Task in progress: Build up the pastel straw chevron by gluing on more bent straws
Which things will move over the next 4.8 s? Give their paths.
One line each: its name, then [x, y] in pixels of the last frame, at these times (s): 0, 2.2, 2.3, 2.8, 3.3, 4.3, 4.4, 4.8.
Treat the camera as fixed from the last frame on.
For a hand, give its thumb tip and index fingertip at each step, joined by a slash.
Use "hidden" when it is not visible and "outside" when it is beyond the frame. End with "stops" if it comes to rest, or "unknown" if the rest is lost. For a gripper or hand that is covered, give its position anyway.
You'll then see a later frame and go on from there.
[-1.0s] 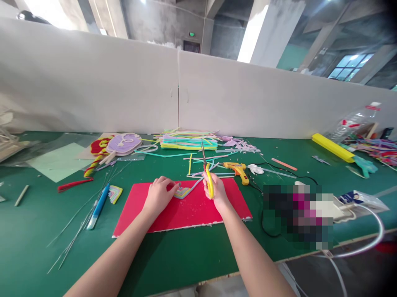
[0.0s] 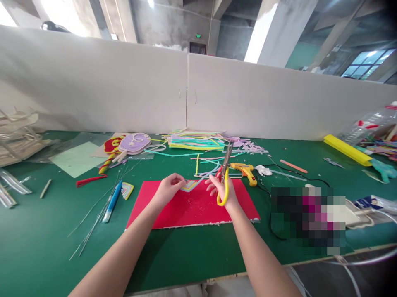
scissors with yellow and red handles: [224, 175] hidden hidden hidden hidden [211, 177] [213, 176] [210, 172]
pastel straw chevron: [189, 186] [174, 145] [173, 144] [184, 151] [188, 154] [187, 154] [187, 154] [176, 170]
light blue straw: [208, 175] [208, 144] [211, 143] [219, 157] [223, 157] hidden hidden hidden
left hand: [187, 181]/[184, 183] [182, 146]/[181, 146] [182, 146]/[181, 145] [193, 152]/[192, 151] [197, 155]/[195, 155] [196, 156]/[194, 155] [195, 155]/[194, 154] [184, 169]/[183, 168]

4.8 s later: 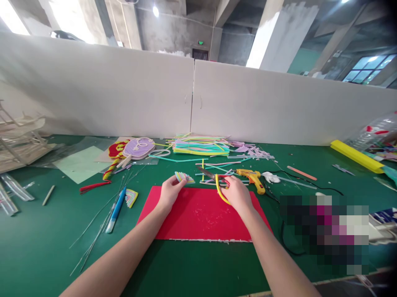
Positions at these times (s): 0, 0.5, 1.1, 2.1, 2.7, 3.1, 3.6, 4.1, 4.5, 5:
scissors with yellow and red handles: [217, 179] [205, 171] [210, 170] stops
pastel straw chevron: [183, 177] [186, 179] [185, 183] [200, 187] [201, 190] [202, 190] [201, 193] [201, 193] [205, 190] [204, 190]
left hand: [191, 176]/[189, 175] [190, 179]/[190, 178] [187, 183]/[187, 181] [206, 188]/[204, 185] [206, 188]/[205, 189] [207, 190]/[205, 190] [205, 189]/[204, 190] [201, 187]/[200, 187] [198, 183]/[198, 182] [195, 185]/[196, 184]
right hand: [219, 185]/[221, 182] [208, 178]/[212, 168] [212, 204]/[223, 188] [210, 190]/[209, 188] [209, 191]/[211, 191] [210, 191]/[209, 190] [208, 193]/[208, 193] [207, 193]/[207, 191] [211, 189]/[210, 189] [211, 188]/[210, 188]

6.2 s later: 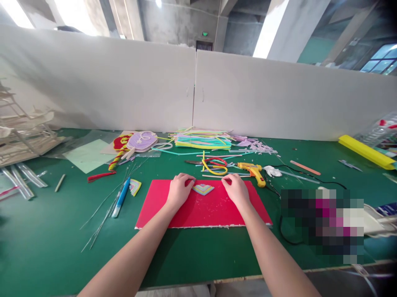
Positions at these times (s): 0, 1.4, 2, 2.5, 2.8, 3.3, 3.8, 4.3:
pale pink straw: hidden hidden hidden hidden [221, 143] [216, 179] [214, 184] [216, 190]
left hand: [191, 180]/[195, 181] [189, 181]/[194, 181] [189, 180]/[193, 181] [188, 180]/[193, 181] [188, 180]/[193, 180] [208, 185]/[211, 175] [202, 183]/[203, 185] [206, 189]/[207, 191]
right hand: [225, 180]/[223, 181] [216, 167]/[218, 169] [210, 160]/[212, 164] [214, 152]/[215, 148] [223, 144]/[221, 145] [224, 182]/[223, 183] [218, 186]/[216, 186] [212, 192]/[209, 192]

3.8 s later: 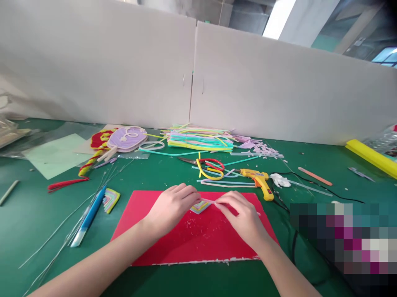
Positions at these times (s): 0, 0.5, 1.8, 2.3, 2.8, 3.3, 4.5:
pale pink straw: [214, 202] [216, 209] [207, 216] [208, 217] [212, 214] [217, 224] [218, 229]
left hand: [198, 200]/[199, 201] [203, 209]/[204, 211] [218, 268]/[226, 241] [196, 227]/[202, 214] [198, 217]/[201, 218] [195, 227]/[205, 214] [175, 203]/[187, 197]
right hand: [219, 204]/[216, 205] [211, 213]/[207, 212] [211, 215]/[206, 219] [212, 216]/[209, 220] [210, 215]/[210, 217] [210, 220]/[214, 227] [211, 222]/[213, 229]

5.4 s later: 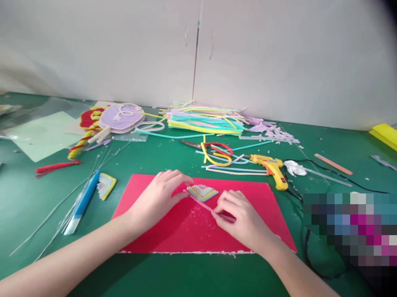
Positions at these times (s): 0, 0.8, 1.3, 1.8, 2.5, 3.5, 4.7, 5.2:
pale pink straw: [225, 217] [226, 216] [227, 216] [226, 213] [226, 213] [226, 211] [230, 211] [229, 209]
left hand: [189, 191]/[193, 186] [190, 191]/[193, 191] [188, 192]/[192, 190] [189, 192]/[192, 190] [189, 192]/[192, 191] [190, 192]/[194, 191] [209, 243]/[205, 201] [210, 244]/[203, 203]
right hand: [217, 211]/[219, 218] [217, 210]/[219, 213] [208, 207]/[209, 208] [209, 205]/[207, 205] [211, 204]/[208, 207] [213, 205]/[208, 204] stops

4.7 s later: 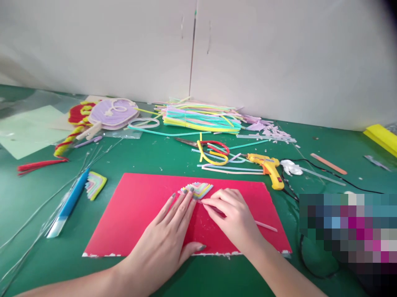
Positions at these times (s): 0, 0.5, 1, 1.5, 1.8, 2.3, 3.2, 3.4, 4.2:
left hand: [203, 244]/[199, 202] [204, 245]/[197, 204] [203, 242]/[198, 202] [207, 252]/[200, 207] [206, 250]/[199, 205] [204, 245]/[194, 201] [203, 242]/[194, 199] [199, 239]/[202, 215] [202, 202]/[204, 206]
right hand: [208, 204]/[202, 203] [208, 203]/[202, 203] [209, 204]/[203, 203] [209, 204]/[204, 205] [209, 204]/[203, 204] [208, 204]/[203, 203] [207, 202]/[203, 202] [212, 199]/[207, 198] [216, 208]/[210, 208]

